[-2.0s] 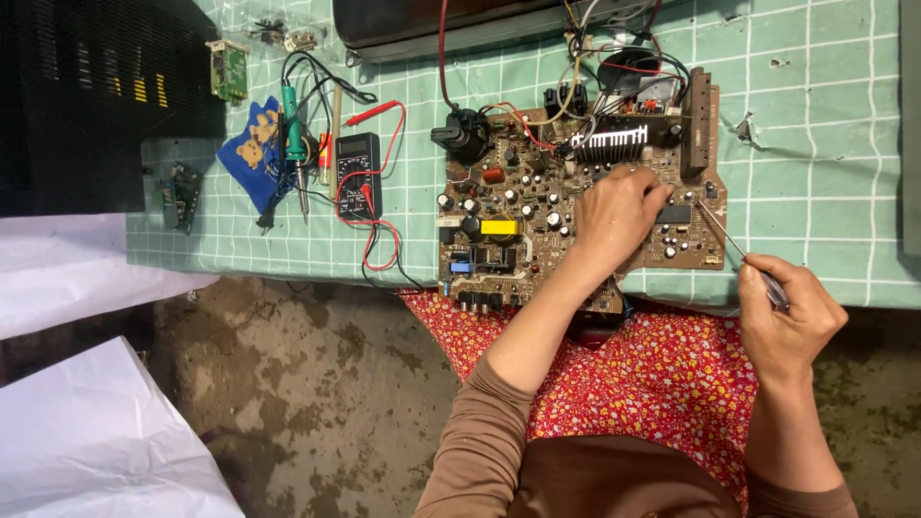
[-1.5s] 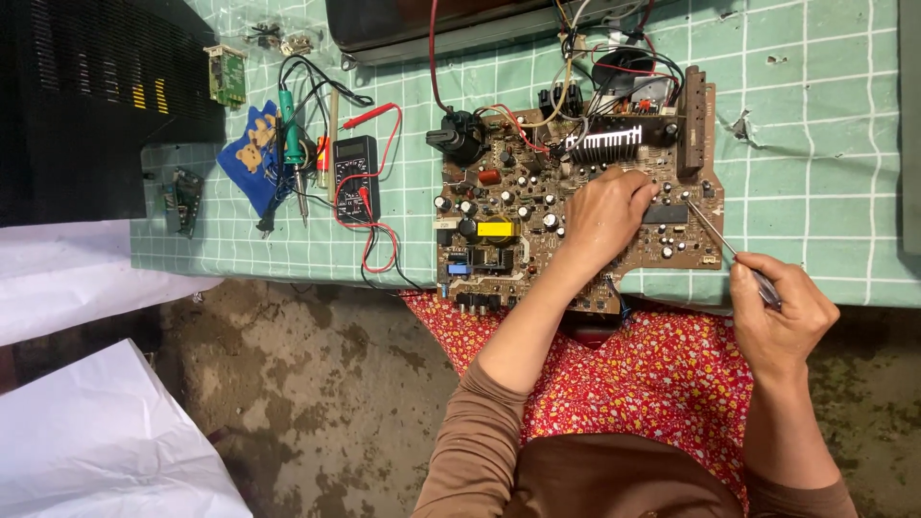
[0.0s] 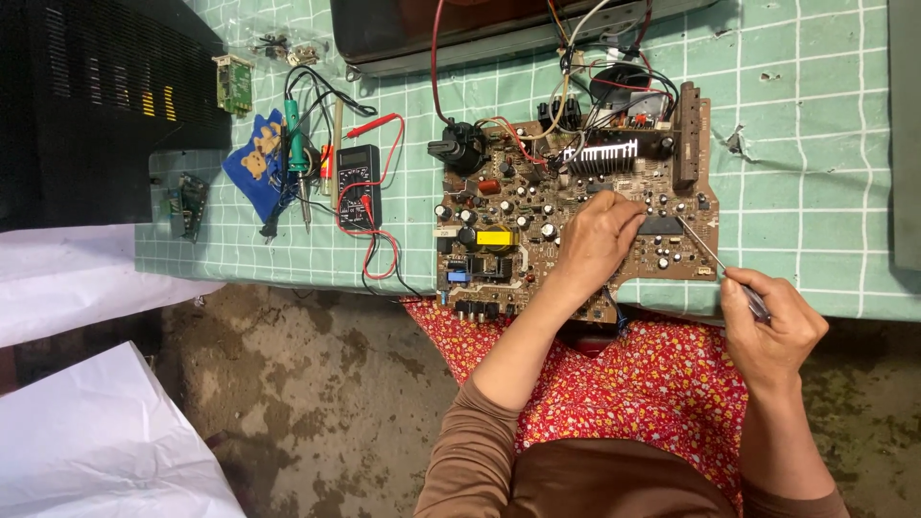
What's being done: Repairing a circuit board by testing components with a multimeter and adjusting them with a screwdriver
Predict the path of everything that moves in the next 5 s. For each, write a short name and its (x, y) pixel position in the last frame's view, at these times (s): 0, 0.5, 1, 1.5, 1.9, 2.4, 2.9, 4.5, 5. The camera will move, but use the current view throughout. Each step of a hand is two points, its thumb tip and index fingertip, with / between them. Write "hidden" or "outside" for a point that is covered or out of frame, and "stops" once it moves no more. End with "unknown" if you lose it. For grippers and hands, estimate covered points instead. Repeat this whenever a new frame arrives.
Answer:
screwdriver with red and silver handle: (724, 269) (729, 270) (741, 271) (744, 270) (760, 266) (762, 268) (762, 262) hidden (823, 355)
left hand: (638, 215)/(640, 209) (657, 209)/(645, 206) (648, 210)/(648, 198) (682, 204)/(666, 201) (694, 200)/(671, 200) (701, 189)/(666, 197) (680, 225)/(671, 215) (655, 255)/(651, 241) (669, 259)/(672, 249)
right hand: (730, 277)/(737, 265) (735, 279)/(742, 267) (747, 278)/(756, 267) (751, 279)/(759, 266) (766, 275)/(776, 262) (769, 279)/(779, 266) (768, 270)/(777, 257) unknown

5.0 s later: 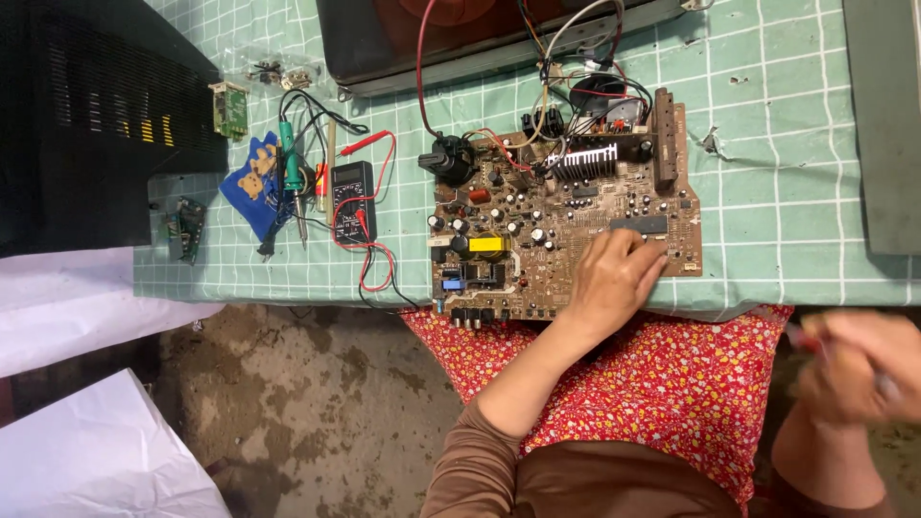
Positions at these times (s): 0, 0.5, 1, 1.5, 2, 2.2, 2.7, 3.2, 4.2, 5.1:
screwdriver with red and silver handle: (809, 342) (759, 282) (762, 281) (754, 285) (735, 297) (705, 303) (604, 299) (562, 290) (567, 317) (577, 302)
left hand: (656, 255)/(658, 245) (667, 239)/(673, 242) (675, 233)/(673, 242) (628, 280)/(629, 281) (595, 369)/(608, 365) (571, 365)/(595, 356) (535, 334)/(537, 317) (454, 291)/(448, 280) (425, 300)/(411, 287) (419, 273)/(423, 274)
right hand: (849, 351)/(830, 344) (797, 275)/(787, 274) (804, 272)/(792, 272) (794, 276)/(784, 275) (767, 287)/(761, 285) (728, 294)/(723, 290) (616, 295)/(615, 287) (568, 299)/(567, 290) (569, 321)/(571, 309) (584, 308)/(588, 295)

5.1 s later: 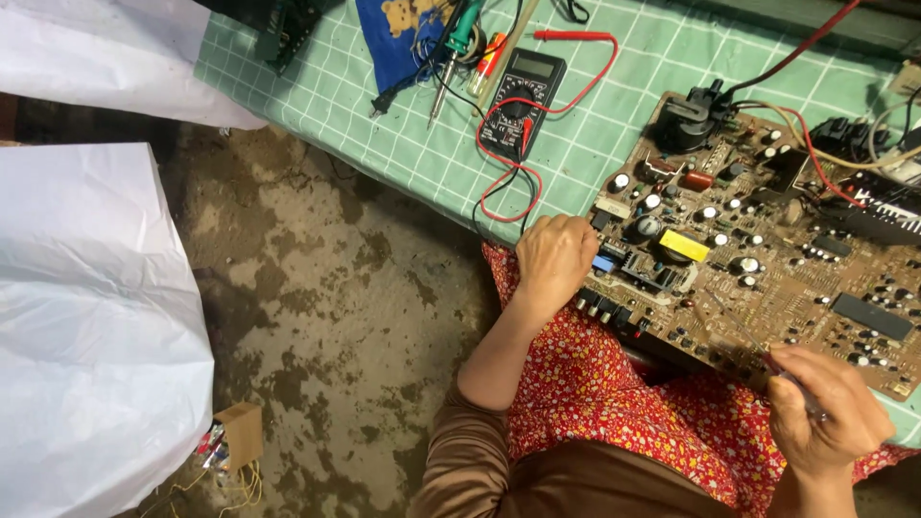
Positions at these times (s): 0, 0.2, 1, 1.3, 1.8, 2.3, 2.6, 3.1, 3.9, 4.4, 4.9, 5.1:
screwdriver with red and silver handle: (764, 358) (768, 356) (797, 290) (790, 280) (818, 259) (822, 263) (825, 266) (820, 280) (826, 280) (796, 268) (789, 266) (780, 268)
left hand: (579, 231)/(581, 234) (578, 233)/(580, 236) (642, 245)/(633, 210) (701, 253)/(700, 215) (739, 223)/(756, 201) (731, 229)/(761, 206) (732, 225)/(762, 203) (717, 222)/(723, 203) (714, 234)/(751, 218) (715, 237)/(745, 224) (718, 244)/(746, 229) (717, 246)/(748, 230)
right hand: (773, 371)/(784, 359) (775, 370)/(786, 358) (796, 304)/(810, 294) (797, 296)/(809, 281) (825, 277)/(835, 258) (838, 276)/(836, 255) (843, 278)/(848, 259) (841, 294)/(844, 277) (847, 305)/(844, 274) (809, 282)/(815, 263) (831, 279)/(818, 258) (814, 285)/(803, 261)

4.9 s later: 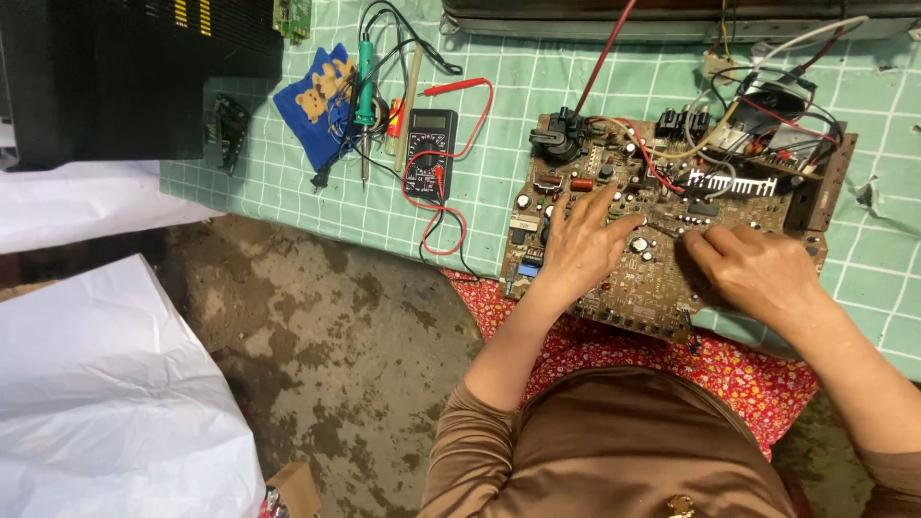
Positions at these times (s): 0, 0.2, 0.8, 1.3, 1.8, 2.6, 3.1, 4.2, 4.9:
screwdriver with red and silver handle: (682, 240) (678, 243) (684, 246) (675, 245) (673, 248) (709, 273) (712, 281) (709, 294) (694, 275)
left hand: (619, 236)/(638, 217) (619, 238)/(639, 218) (617, 237)/(637, 216) (616, 237)/(635, 218) (617, 236)/(634, 219) (593, 263)/(616, 245) (603, 259)/(604, 267) (599, 282)/(602, 256) (591, 263)/(570, 231)
right hand: (719, 243)/(702, 227) (708, 251)/(694, 232) (709, 258)/(702, 239) (702, 262)/(696, 239) (695, 262)/(692, 246) (722, 277)/(721, 263) (724, 283)/(723, 272) (718, 295)/(719, 284) (704, 290)/(699, 262)

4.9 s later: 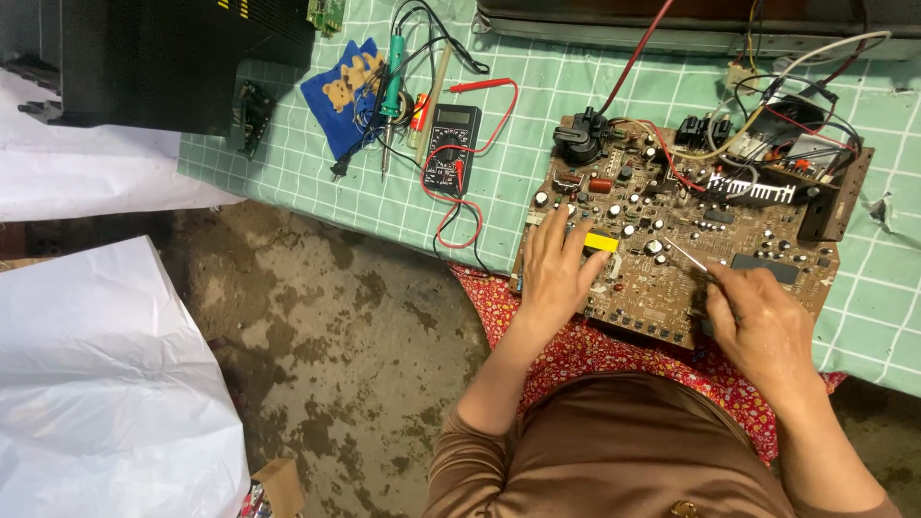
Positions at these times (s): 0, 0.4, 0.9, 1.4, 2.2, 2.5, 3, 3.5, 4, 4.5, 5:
screwdriver with red and silver handle: (708, 272) (669, 237) (651, 232) (650, 232) (646, 235) (647, 237) (647, 230) stops
left hand: (608, 253)/(589, 221) (607, 255)/(600, 218) (614, 239)/(611, 205) (616, 223)/(612, 210) (613, 222)/(623, 208) stops
right hand: (717, 287)/(714, 260) (683, 257)/(674, 226) (665, 253)/(659, 225) (661, 250)/(660, 225) (661, 253)/(652, 241) (663, 252)/(653, 240) (664, 251)/(654, 236) (667, 253)/(657, 238) (675, 250)/(661, 239) (672, 251)/(660, 240) (668, 248)/(657, 238)

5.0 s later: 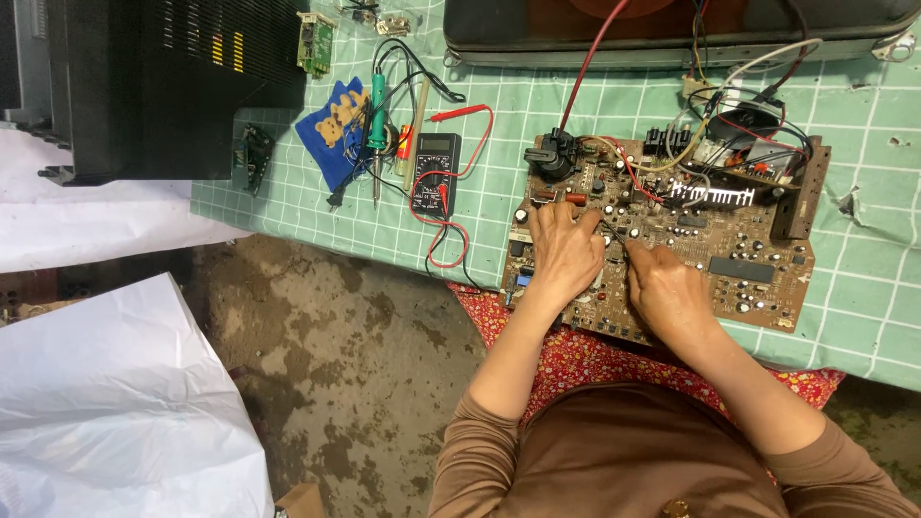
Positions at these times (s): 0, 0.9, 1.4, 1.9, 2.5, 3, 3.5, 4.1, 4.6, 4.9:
screwdriver with red and silver handle: (623, 242) (617, 246) (624, 240) (618, 242) (632, 245) (698, 256) (702, 262) (701, 265) (677, 265) (636, 262)
left hand: (588, 234)/(597, 218) (587, 236)/(592, 216) (587, 234)/(595, 216) (587, 235)/(592, 216) (596, 226)/(596, 216) (585, 220)/(586, 225) (590, 218)/(586, 218) (447, 248)/(455, 250) (456, 264)/(450, 248) (553, 234)/(554, 217)
right hand: (638, 258)/(629, 249) (634, 266)/(626, 249) (640, 255)/(628, 246) (636, 261)/(626, 246) (643, 257)/(634, 246) (707, 272)/(702, 248) (716, 278)/(710, 255) (717, 281)/(715, 261) (688, 276)/(687, 257) (647, 265)/(645, 251)

